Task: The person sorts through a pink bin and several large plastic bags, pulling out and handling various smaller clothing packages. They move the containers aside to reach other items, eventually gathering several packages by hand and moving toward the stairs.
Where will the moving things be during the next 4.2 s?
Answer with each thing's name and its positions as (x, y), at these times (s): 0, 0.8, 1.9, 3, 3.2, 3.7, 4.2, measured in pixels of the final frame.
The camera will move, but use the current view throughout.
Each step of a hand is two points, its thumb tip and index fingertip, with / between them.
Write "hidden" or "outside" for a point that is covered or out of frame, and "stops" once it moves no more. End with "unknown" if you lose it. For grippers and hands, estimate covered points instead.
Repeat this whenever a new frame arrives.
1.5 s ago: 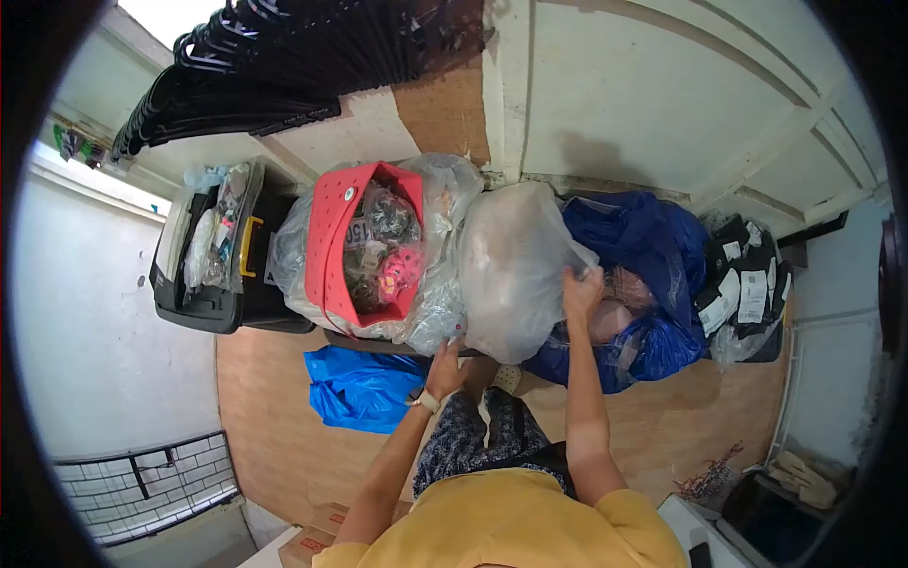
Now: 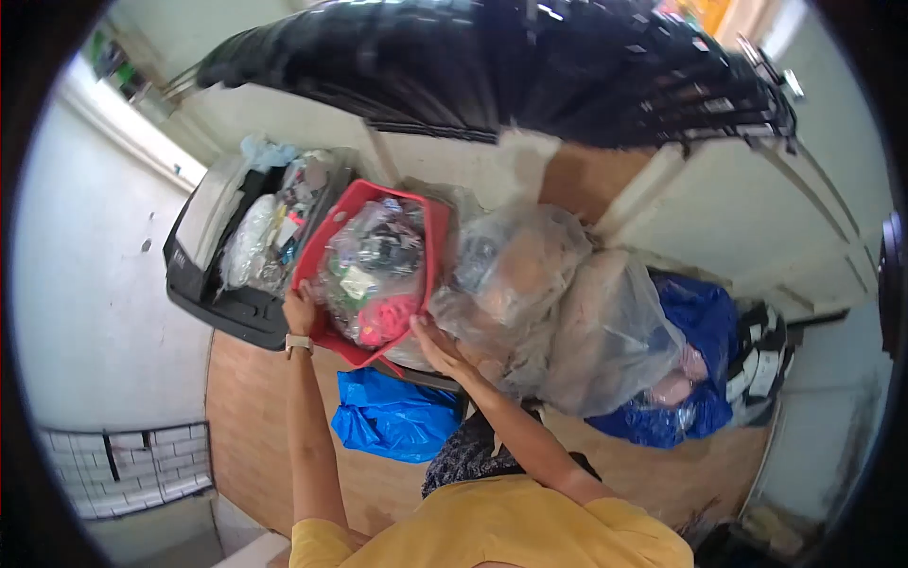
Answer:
pink perforated tote bin: (372, 273) (404, 274) (208, 281) (228, 316) stops
translucent bag of black clothing: (370, 262) (370, 262) (370, 262) (370, 262) (375, 268) (387, 274) (386, 271)
left hand: (303, 279)/(297, 285) (332, 305)/(329, 308) (158, 316)/(165, 319) (246, 363)/(228, 363) (358, 329)/(351, 316) (387, 343)/(356, 322) (368, 307)/(357, 298)
right hand: (409, 324)/(422, 309) (443, 300)/(441, 296) (201, 188)/(203, 193) (385, 313)/(376, 306) (395, 315)/(385, 313) (413, 347)/(400, 335) (406, 352)/(400, 341)

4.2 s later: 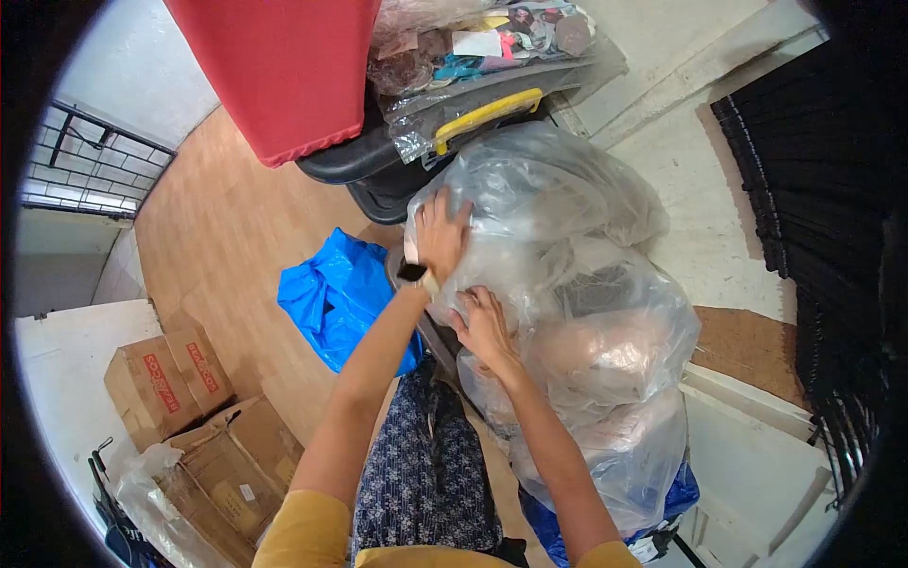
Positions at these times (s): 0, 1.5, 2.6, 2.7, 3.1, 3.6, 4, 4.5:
translucent bag of black clothing: (532, 213) (509, 225) (544, 279) (542, 278) (504, 273) (496, 262) (490, 253) (492, 254)
left hand: (467, 226)/(466, 203) (403, 263)/(404, 255) (507, 319)/(519, 303) (489, 332)/(480, 320) (456, 328)/(442, 328) (463, 308)/(447, 310) (463, 289)/(462, 267) (475, 286)/(468, 257)
right hand: (457, 314)/(461, 295) (508, 277)/(519, 266) (546, 357)/(553, 341) (534, 321)/(538, 302) (513, 282)/(511, 252) (499, 226)/(504, 214) (510, 255)/(510, 224) (524, 250)/(516, 218)

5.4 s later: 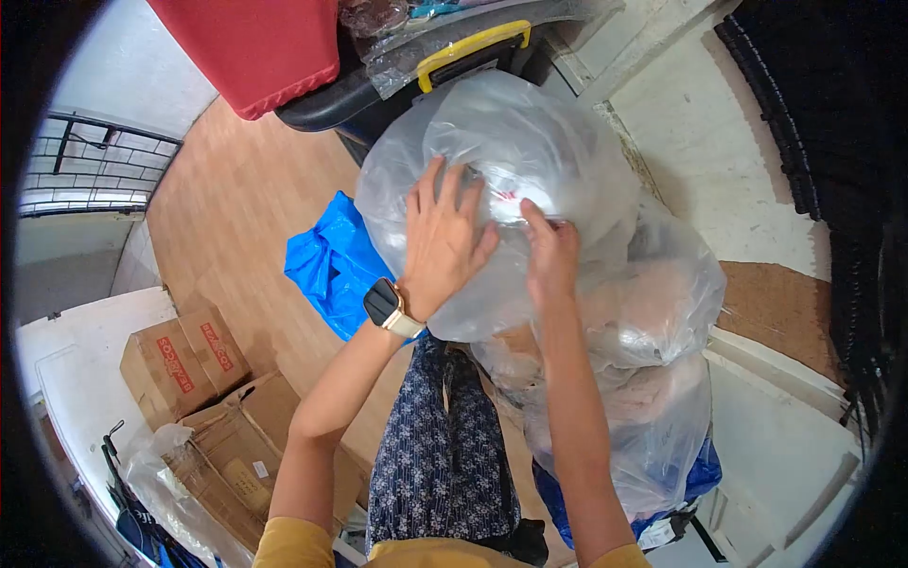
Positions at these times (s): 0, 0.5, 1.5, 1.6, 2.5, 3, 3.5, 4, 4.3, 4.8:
translucent bag of black clothing: (494, 199) (509, 197) (523, 203) (523, 203) (511, 195) (511, 193) (505, 202) (527, 201) (510, 192) (568, 209)
left hand: (482, 226)/(477, 184) (502, 235)/(499, 194) (473, 250)/(493, 223) (469, 251)/(486, 231) (513, 258)/(512, 204) (514, 248)/(524, 200) (527, 214)/(542, 149) (540, 180)/(527, 152) (521, 138)/(499, 130) (527, 183)/(512, 155)
right hand: (527, 207)/(528, 211) (544, 217)/(548, 221) (624, 195)/(571, 198) (624, 188)/(572, 189) (537, 243)/(549, 213) (556, 172)/(557, 170) (560, 137)/(550, 150) (601, 241)/(639, 187) (528, 279)/(535, 250) (534, 252)/(571, 213)

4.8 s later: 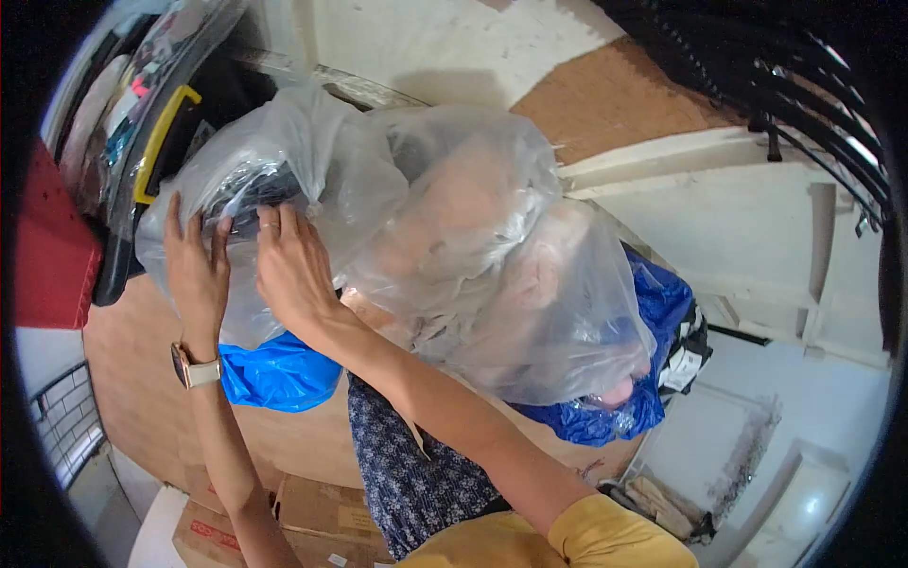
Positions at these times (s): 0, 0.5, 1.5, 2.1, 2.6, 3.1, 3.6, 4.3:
translucent bag of black clothing: (270, 206) (250, 227) (204, 251) (199, 260) (222, 247) (241, 245) (237, 234) (261, 314)
left hand: (221, 221)/(201, 211) (222, 263)/(201, 204) (251, 343)/(225, 315) (231, 279)/(204, 230) (160, 287)/(149, 258) (148, 248)/(142, 237) (132, 266)/(128, 253) (286, 502)/(281, 497)
right hand: (271, 262)/(269, 209) (267, 209)/(274, 167) (271, 235)/(271, 175) (301, 331)/(255, 301) (329, 298)/(321, 272) (325, 307)/(311, 281) (337, 269)/(328, 203) (332, 437)/(338, 380)

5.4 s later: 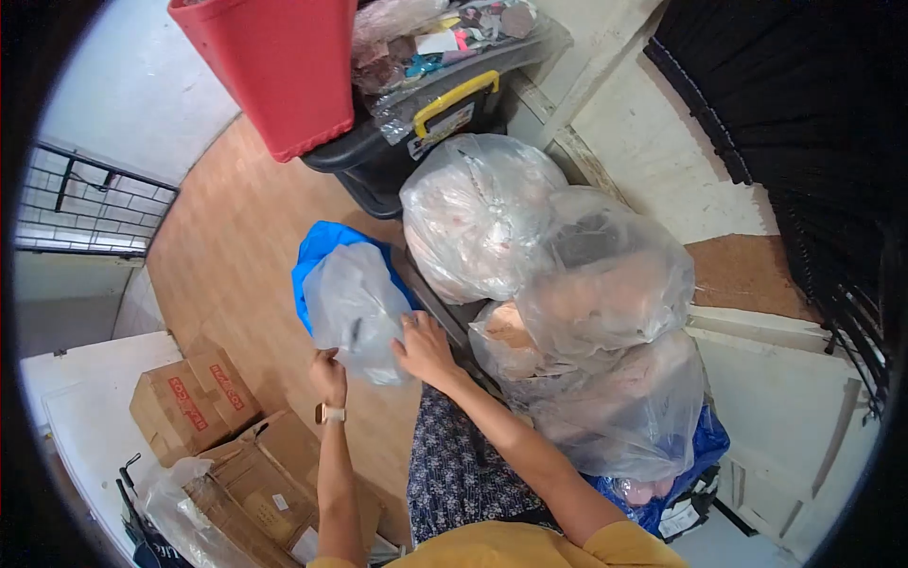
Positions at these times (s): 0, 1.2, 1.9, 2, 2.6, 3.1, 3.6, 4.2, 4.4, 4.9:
translucent bag of peach clothing with handwriting: (607, 277) (628, 263) (655, 265) (654, 265) (643, 264) (635, 261) (596, 259) (607, 260) stops
clear bag full of white and peach packages: (480, 216) (480, 216) (480, 216) (480, 216) (480, 216) (480, 216) (473, 219) (474, 241) (482, 238) (469, 228)
left hand: (329, 362)/(333, 351) (372, 335)/(350, 314) (376, 343)/(353, 317) (378, 346)/(356, 318) (383, 349)/(363, 321) (385, 349)/(363, 321) (439, 253)/(420, 254) (516, 303)/(512, 299) (512, 319)/(505, 314) (415, 285)/(414, 294)
right hand: (394, 342)/(405, 317) (701, 269)/(697, 255) (742, 277)/(744, 259) (741, 274)/(742, 258) (739, 263)/(719, 239) (727, 257)/(707, 233) (660, 259)/(648, 241) (487, 193)/(509, 171) (484, 219)/(509, 196) (506, 218)/(506, 216)

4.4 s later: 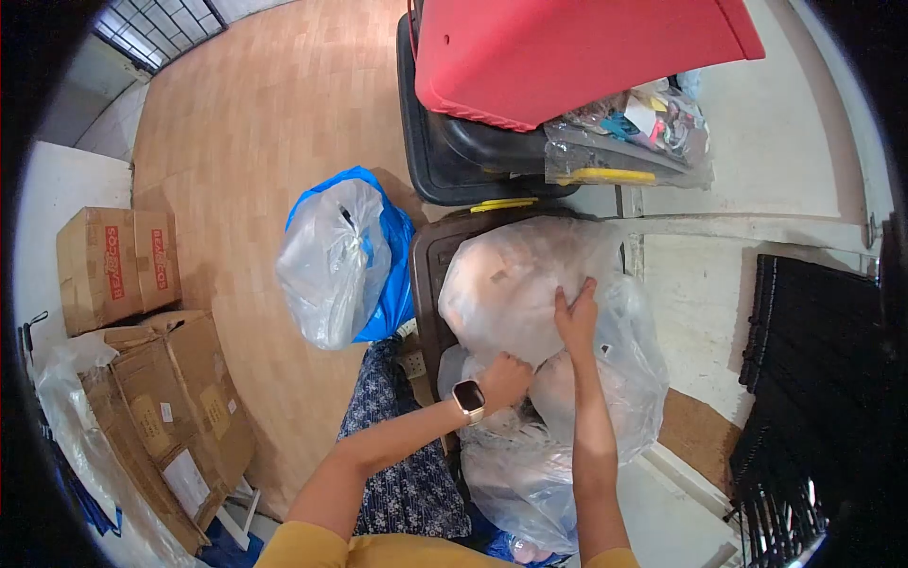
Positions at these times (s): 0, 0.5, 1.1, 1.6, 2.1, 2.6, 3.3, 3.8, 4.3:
clear bag full of white and peach packages: (522, 288) (519, 273) (515, 271) (520, 266) (513, 264) (528, 268) (531, 258) stops
peach garment in clear packet: hidden hidden hidden hidden hidden (564, 296) (556, 268) (544, 326) (519, 348)
left hand: (519, 385)/(515, 376) (442, 301)/(431, 305) (480, 415)/(471, 381) (534, 297)/(540, 282) (534, 237)/(531, 210) (538, 325)/(544, 316) (521, 290)/(507, 256) (520, 361)/(516, 337) (478, 379)/(481, 366)
right hand: (556, 292)/(583, 282) (571, 300)/(568, 295) (473, 452)/(488, 435) (506, 409)/(515, 399) (502, 425)/(533, 395) (579, 301)/(575, 296) (603, 274)/(604, 269) (561, 391)/(562, 382) (541, 415)/(540, 403)

